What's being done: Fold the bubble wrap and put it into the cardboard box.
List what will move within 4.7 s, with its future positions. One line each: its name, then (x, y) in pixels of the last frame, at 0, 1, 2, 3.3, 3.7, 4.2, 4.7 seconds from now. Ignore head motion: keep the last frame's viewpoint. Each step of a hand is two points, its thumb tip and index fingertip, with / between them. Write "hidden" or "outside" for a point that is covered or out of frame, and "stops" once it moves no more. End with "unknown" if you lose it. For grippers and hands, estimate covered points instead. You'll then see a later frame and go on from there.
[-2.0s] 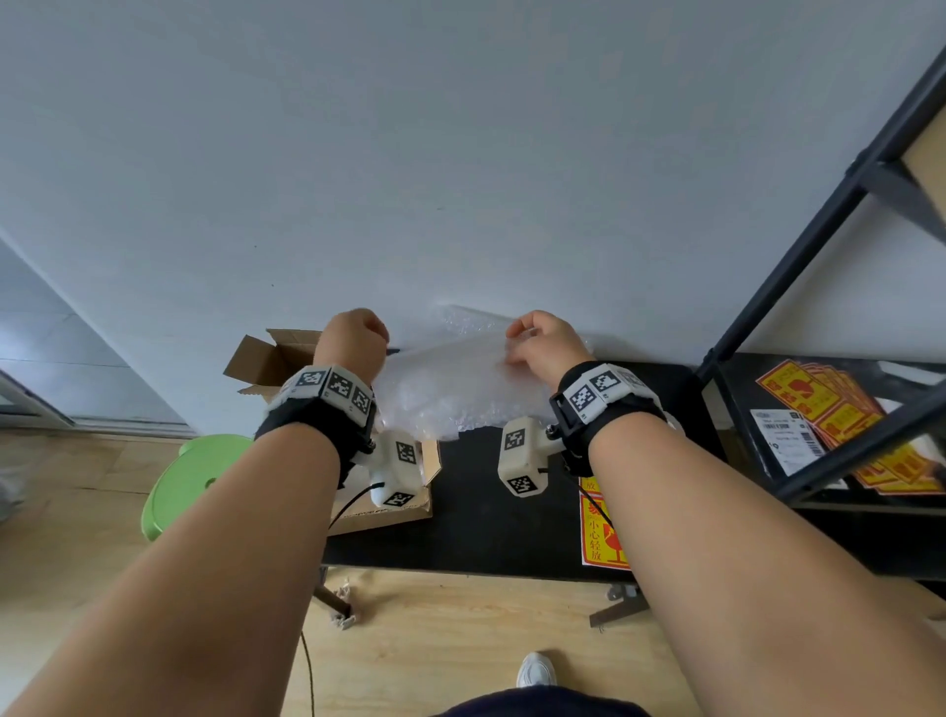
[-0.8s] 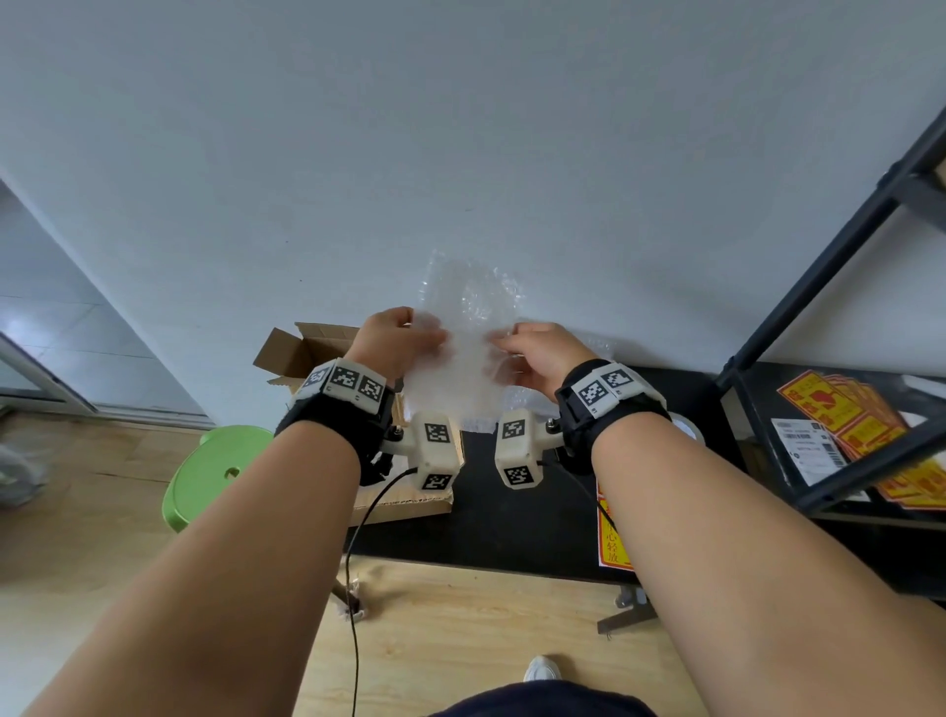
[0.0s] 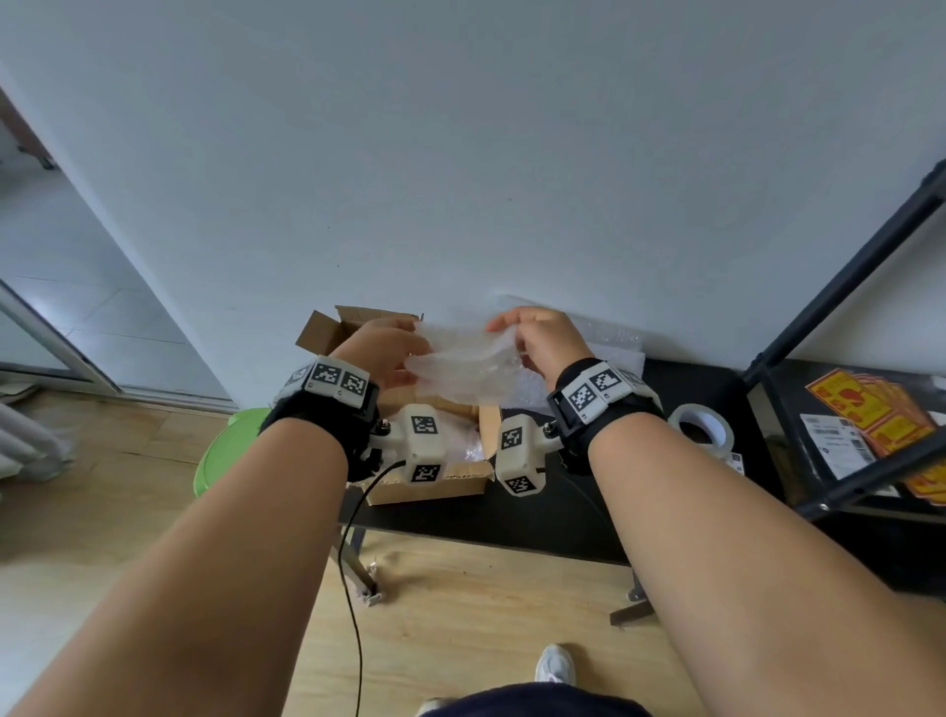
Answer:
small bubble wrap sheet: (461, 364) (430, 356) (392, 409) (379, 440) (388, 440) stops
small bubble wrap sheet: hidden hidden (446, 367) (446, 367) (446, 367) (446, 367) (517, 396)
wide cardboard box: (438, 455) (438, 455) (438, 455) (441, 435) (443, 437) (440, 446) (440, 446)
left hand: (426, 354)/(433, 342) (410, 352)/(411, 360) (344, 392)/(333, 386) (341, 437)/(320, 442) (344, 432)/(341, 433) (380, 364)/(391, 345) (466, 367)/(478, 356)
right hand: (523, 345)/(488, 332) (464, 353)/(442, 324) (395, 414)/(413, 409) (368, 429)/(377, 456) (389, 422)/(401, 433) (501, 373)/(494, 376) (532, 440)/(533, 417)

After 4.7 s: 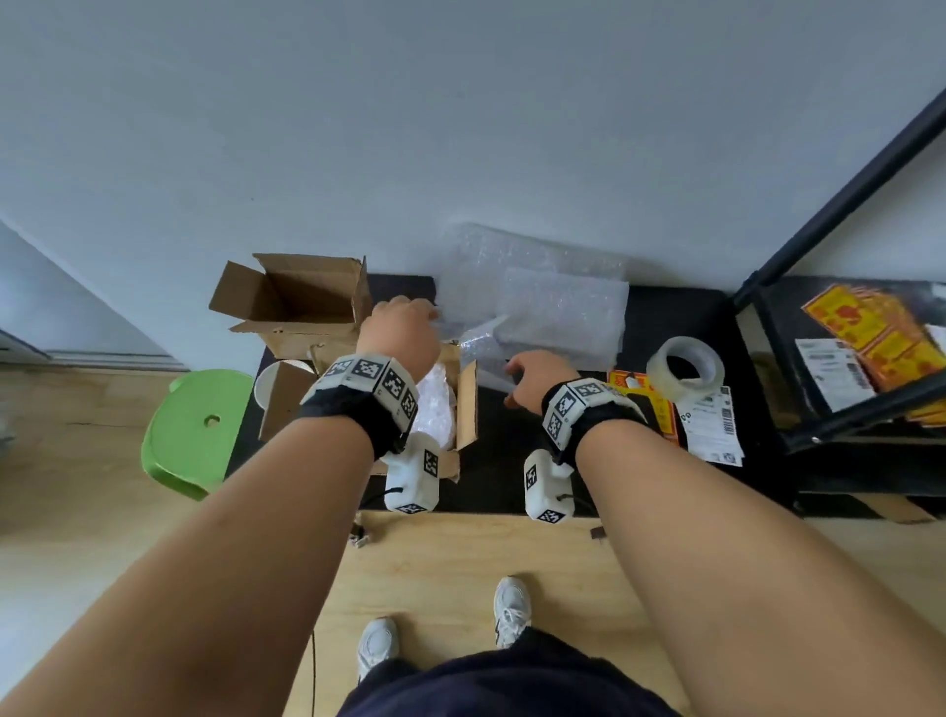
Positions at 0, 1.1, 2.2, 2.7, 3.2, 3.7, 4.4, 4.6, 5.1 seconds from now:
small bubble wrap sheet: (485, 349) (475, 203) (450, 262) (437, 205) (428, 250) (419, 228) (429, 247) (436, 251) (409, 289)
left hand: (419, 326)/(434, 308) (414, 164)/(415, 168) (396, 264)/(389, 226) (411, 208)/(410, 206) (373, 215)/(401, 242) (390, 245)/(386, 239) (414, 242)/(409, 251) (386, 248)/(403, 259) (371, 287)/(378, 270)
right hand: (505, 401)/(505, 372) (558, 147)/(552, 171) (499, 214)/(494, 210) (461, 205)/(470, 216) (505, 249)/(448, 230) (450, 171)/(467, 206) (442, 251)/(453, 201) (471, 244)/(445, 211) (413, 243)/(405, 261)

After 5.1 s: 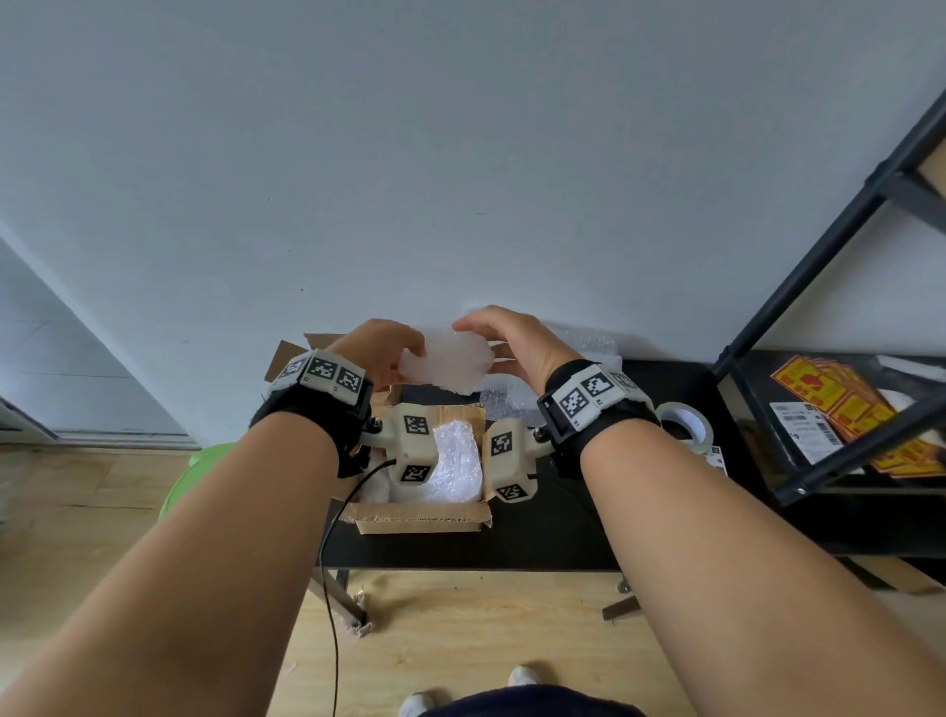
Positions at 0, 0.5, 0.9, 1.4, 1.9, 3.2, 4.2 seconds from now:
small bubble wrap sheet: (449, 359) (459, 429) (452, 432) (448, 438) (453, 451) (443, 464) hidden
left hand: (421, 357)/(426, 344) (427, 434)/(422, 434) (395, 470)/(422, 447) (401, 478)/(428, 450) (398, 490)/(427, 460) (401, 494)/(430, 460) (411, 482)/(425, 457)
right hand: (462, 323)/(451, 337) (463, 438)/(485, 431) (468, 449)/(481, 412) (444, 453)/(447, 451) (465, 463)/(477, 452) (464, 452)/(463, 463) (465, 460)/(468, 460)

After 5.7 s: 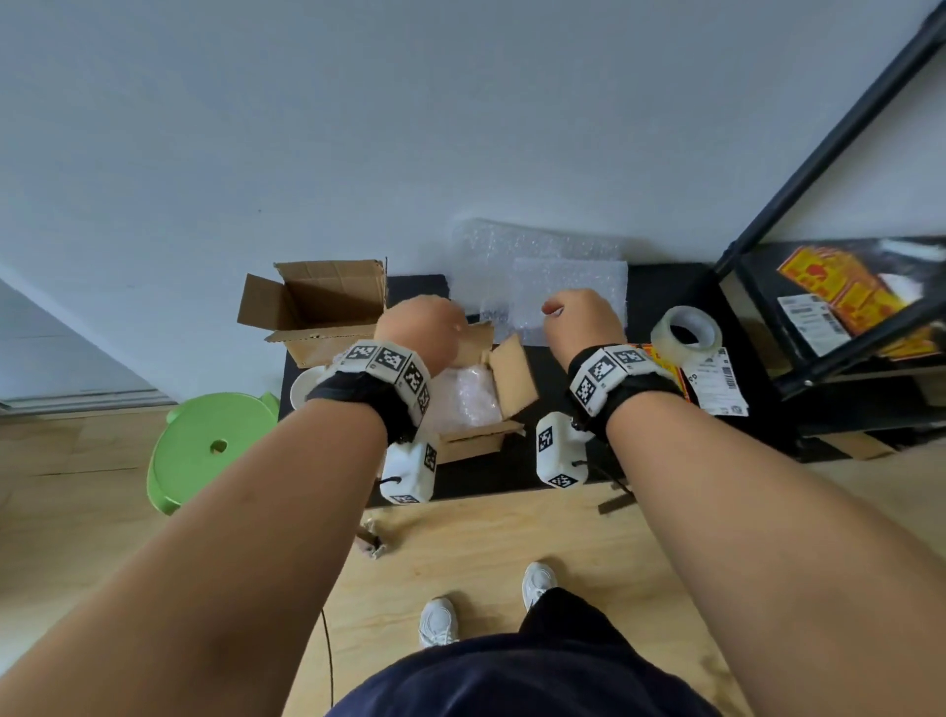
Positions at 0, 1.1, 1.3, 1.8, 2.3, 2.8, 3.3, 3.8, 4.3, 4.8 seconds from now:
rectangular bubble wrap sheet: (571, 284) (581, 285) (579, 297) (584, 269) (564, 253) (439, 349) (443, 401) stops
left hand: (442, 327)/(464, 325) (558, 330)/(548, 313) (557, 337)/(544, 320) (540, 273)/(518, 257) (513, 241)/(497, 239) (363, 339)/(330, 323) (373, 418)/(376, 386) (402, 430)/(401, 407) (393, 416)/(399, 373) (403, 406)/(411, 368)
right hand: (559, 312)/(544, 305) (619, 277)/(607, 268) (614, 280)/(602, 271) (617, 257)/(597, 254) (618, 220)/(610, 215) (529, 329)/(497, 267) (494, 396)/(471, 369) (490, 393)/(480, 382) (485, 388)/(476, 385) (468, 385)/(464, 364)

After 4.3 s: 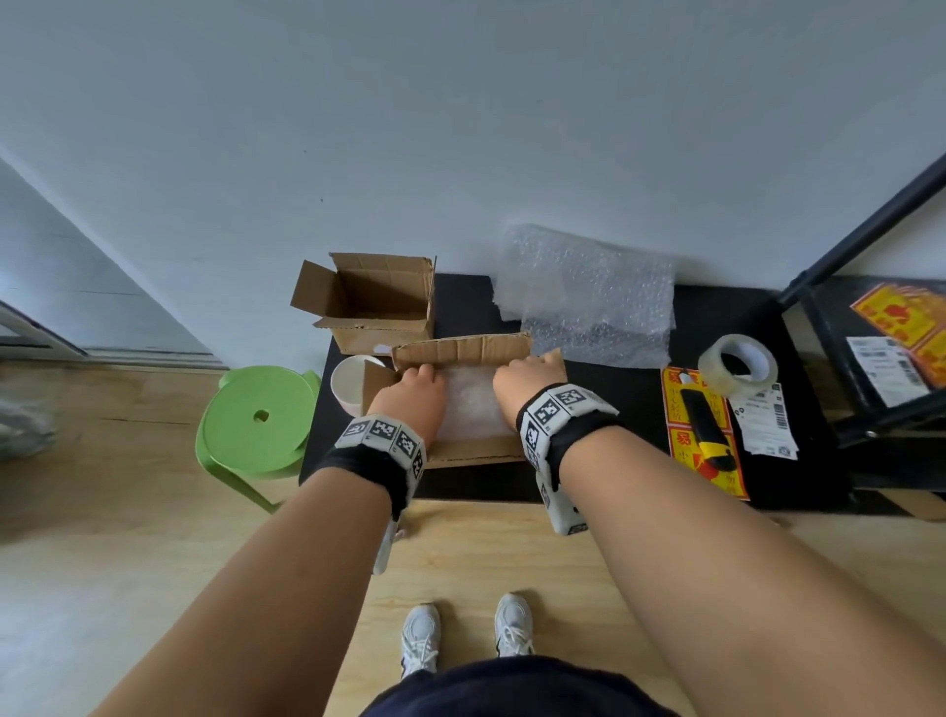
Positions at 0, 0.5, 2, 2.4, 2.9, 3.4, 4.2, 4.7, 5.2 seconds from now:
rectangular bubble wrap sheet: (470, 402) (470, 412) (468, 395) (477, 362) stops
wide cardboard box: (467, 401) (467, 401) (467, 401) (467, 393) (466, 396) (466, 396) (467, 402) (505, 395) (543, 366)
left hand: (424, 413)/(435, 372) (435, 405)/(447, 368) (431, 393)/(445, 361) (383, 368)/(375, 333) (427, 381)/(428, 380) (436, 422)/(422, 391) (426, 386)/(428, 362) (475, 382)/(475, 359) (524, 352)/(516, 314)
right hand: (518, 398)/(509, 393) (501, 392)/(500, 370) (507, 381)/(497, 365) (546, 362)/(557, 336) (521, 392)/(508, 394) (474, 452)/(509, 411) (518, 400)/(510, 378) (553, 399)/(551, 381) (580, 375)/(578, 347)

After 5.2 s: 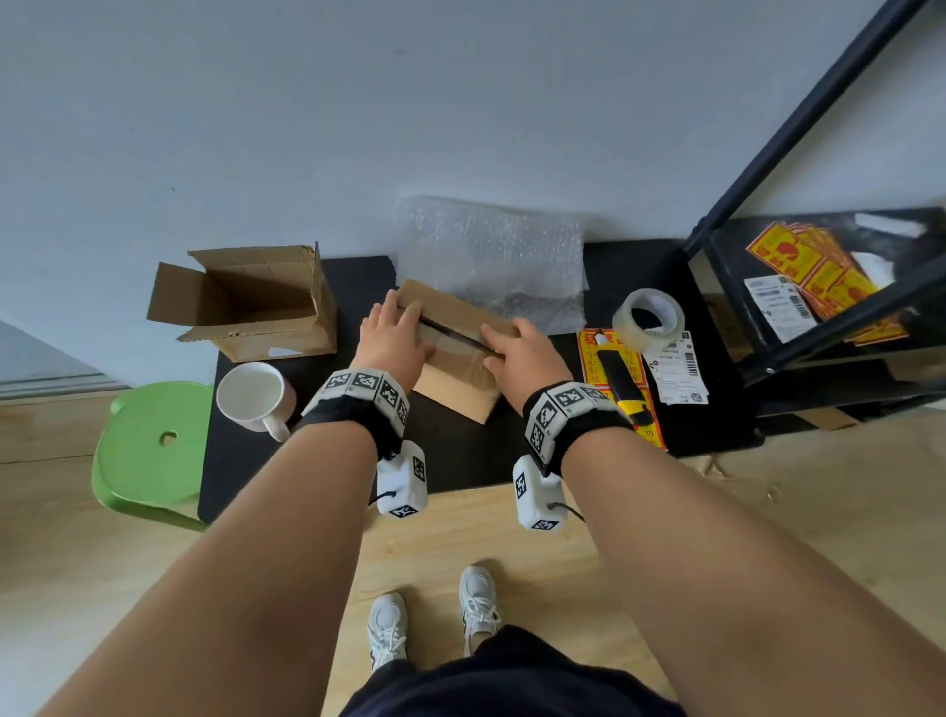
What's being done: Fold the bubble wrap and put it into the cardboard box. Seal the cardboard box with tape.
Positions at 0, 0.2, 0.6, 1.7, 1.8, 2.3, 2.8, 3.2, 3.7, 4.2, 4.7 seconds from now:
wide cardboard box: (451, 349) (451, 349) (458, 352) (439, 333) stops
roll of clear tape: (649, 319) (649, 319) (649, 319) (653, 314) (651, 315) (658, 292) (624, 277) (623, 288) (614, 292) (626, 286) (619, 265)
left hand: (427, 338)/(414, 297) (425, 335)/(417, 298) (426, 330)/(443, 297) (605, 336)/(599, 326) (602, 340)/(595, 327) (603, 315)/(599, 299) (628, 264)/(617, 278) (630, 283)/(618, 283) (614, 267)/(610, 287) (634, 292)/(629, 272) (603, 247)/(579, 227)
right hand: (487, 355)/(483, 325) (483, 357)/(482, 327) (505, 333)/(489, 317) (668, 333)/(654, 331) (669, 333)/(653, 332) (685, 301)/(672, 309) (649, 269)/(640, 277) (650, 272)/(645, 282) (647, 281)/(644, 294) (659, 267)/(653, 278) (648, 287)/(638, 285)

